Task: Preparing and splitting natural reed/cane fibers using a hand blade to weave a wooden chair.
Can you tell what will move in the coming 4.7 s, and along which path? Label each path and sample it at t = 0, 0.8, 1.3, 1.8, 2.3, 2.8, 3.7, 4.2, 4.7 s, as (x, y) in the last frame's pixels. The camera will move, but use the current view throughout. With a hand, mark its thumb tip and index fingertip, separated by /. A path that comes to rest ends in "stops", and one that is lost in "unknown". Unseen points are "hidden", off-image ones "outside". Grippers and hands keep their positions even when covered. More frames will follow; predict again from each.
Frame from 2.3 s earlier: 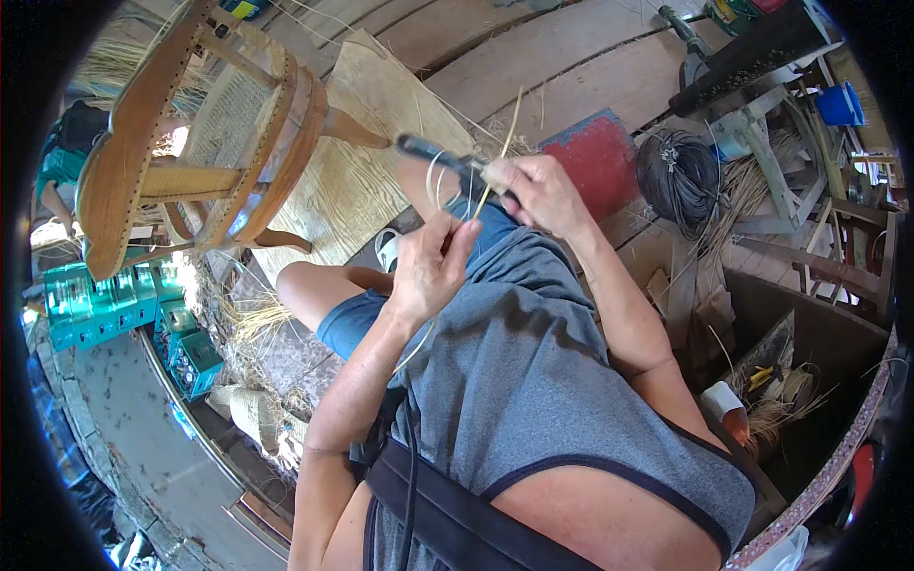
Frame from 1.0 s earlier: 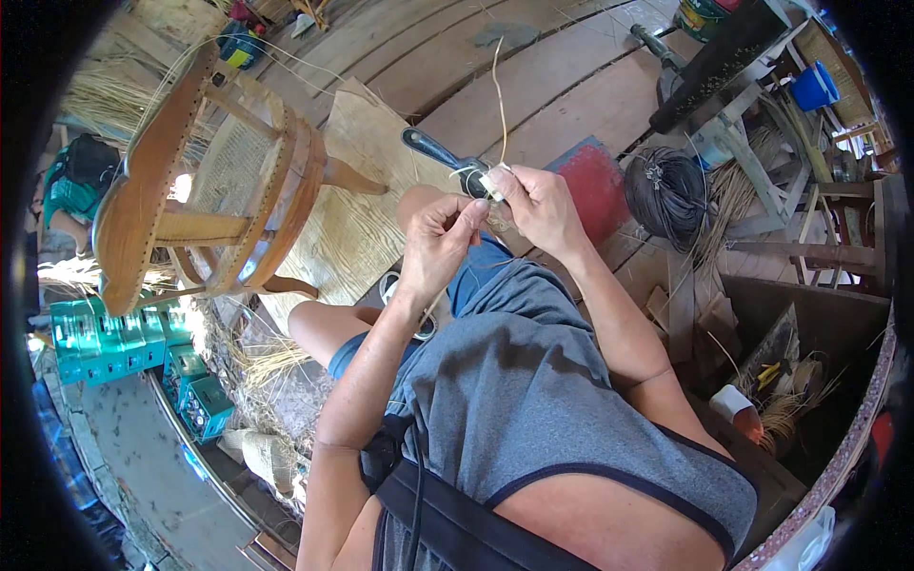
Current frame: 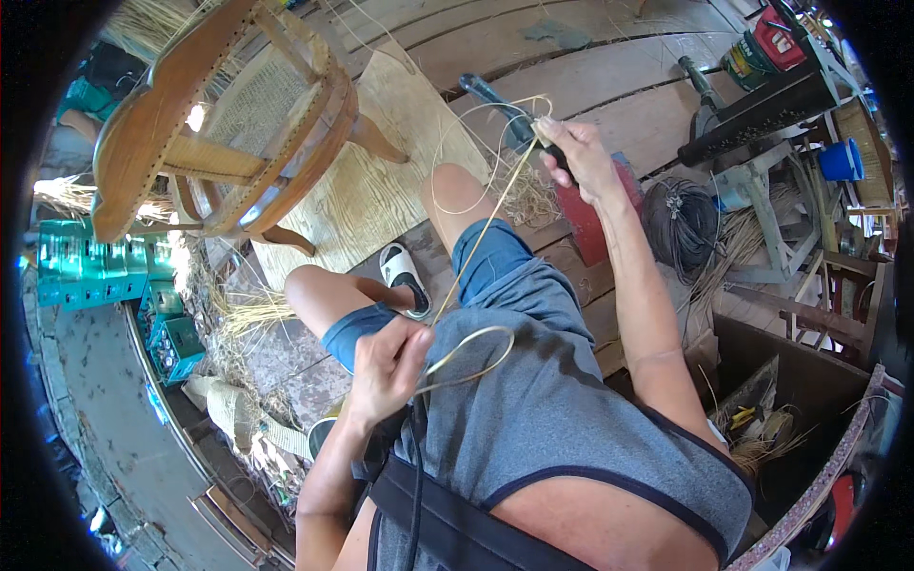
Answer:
black two-handled spokeshave blade: (523, 130) (646, 117) (594, 200) (602, 350) (599, 233) (637, 182) (696, 94) (704, 111) (542, 154)
long thin cane strip: (480, 236) (326, 281) (605, 218) (540, 97) (598, 208) (492, 118) (530, 98) (398, 176) (486, 231)
left hand: (426, 335)/(426, 340) (324, 213)/(330, 219) (586, 159)/(588, 168) (543, 49)/(530, 39) (587, 214)/(594, 212) (584, 98)/(576, 91) (498, 113)/(495, 100) (337, 225)/(348, 220) (447, 264)/(456, 262)
right hand: (547, 121)/(537, 142) (653, 120)/(644, 137) (612, 218)/(596, 216) (611, 347)/(605, 357) (613, 238)/(604, 258) (611, 255)/(598, 241) (712, 103)/(693, 90) (710, 113)/(698, 113) (564, 152)/(539, 159)

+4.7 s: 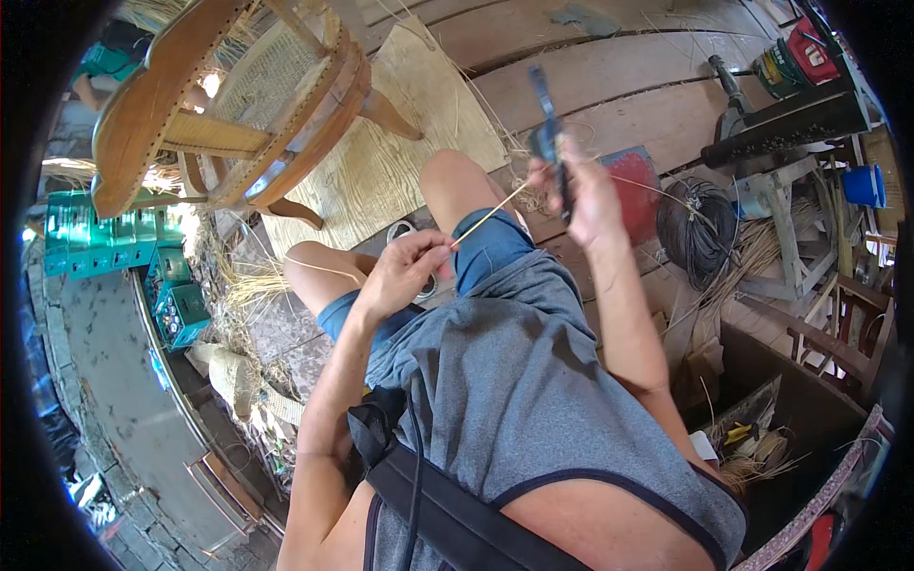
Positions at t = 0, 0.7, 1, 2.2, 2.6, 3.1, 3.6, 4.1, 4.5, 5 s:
black two-handled spokeshave blade: (550, 141) (577, 160) (588, 196) (523, 210) (507, 215) (551, 162) (579, 140) (570, 163) (550, 178) (512, 185)
long thin cane strip: (486, 218) (502, 178) (573, 148) (525, 231) (515, 233) (501, 243) (532, 208) (569, 190) (560, 196) (514, 215)
left hand: (444, 251)/(453, 248) (499, 178)/(504, 190) (560, 167)/(571, 159) (516, 238)/(509, 249) (503, 245)/(495, 251) (435, 316)/(433, 320) (462, 246)/(454, 214) (556, 195)/(547, 208) (550, 202)/(536, 207) (495, 236)/(485, 245)
right hand: (573, 140)/(547, 146) (587, 159)/(578, 170) (582, 194)/(584, 187) (537, 214)/(530, 237) (532, 213)/(523, 232) (575, 162)/(559, 177) (605, 146)/(586, 159) (595, 171)/(575, 186) (569, 186)/(556, 203) (541, 181)/(529, 205)

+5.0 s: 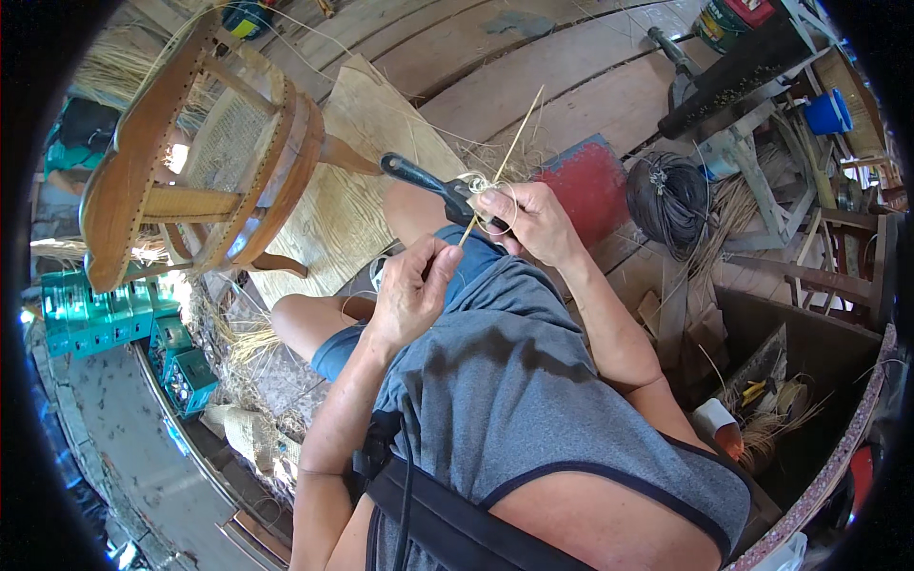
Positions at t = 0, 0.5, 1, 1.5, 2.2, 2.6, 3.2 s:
black two-handled spokeshave blade: (463, 201) (537, 100) (472, 150) (504, 162) (549, 96) (646, 5) (401, 29)
long thin cane strip: (470, 228) (451, 244) (489, 162) (514, 181) (498, 213) (443, 186) (382, 115)
left hand: (455, 252)/(449, 262) (354, 377)/(354, 386) (462, 197)/(458, 194) (507, 192)/(499, 205) (431, 321)/(428, 319) (315, 388)/(316, 392) (343, 139)/(355, 162)
right hand: (489, 192)/(484, 216) (564, 96)/(547, 111) (497, 145)/(481, 160) (529, 158)/(517, 177) (579, 89)/(560, 104) outside/(657, 17) (422, 9)/(421, 36)

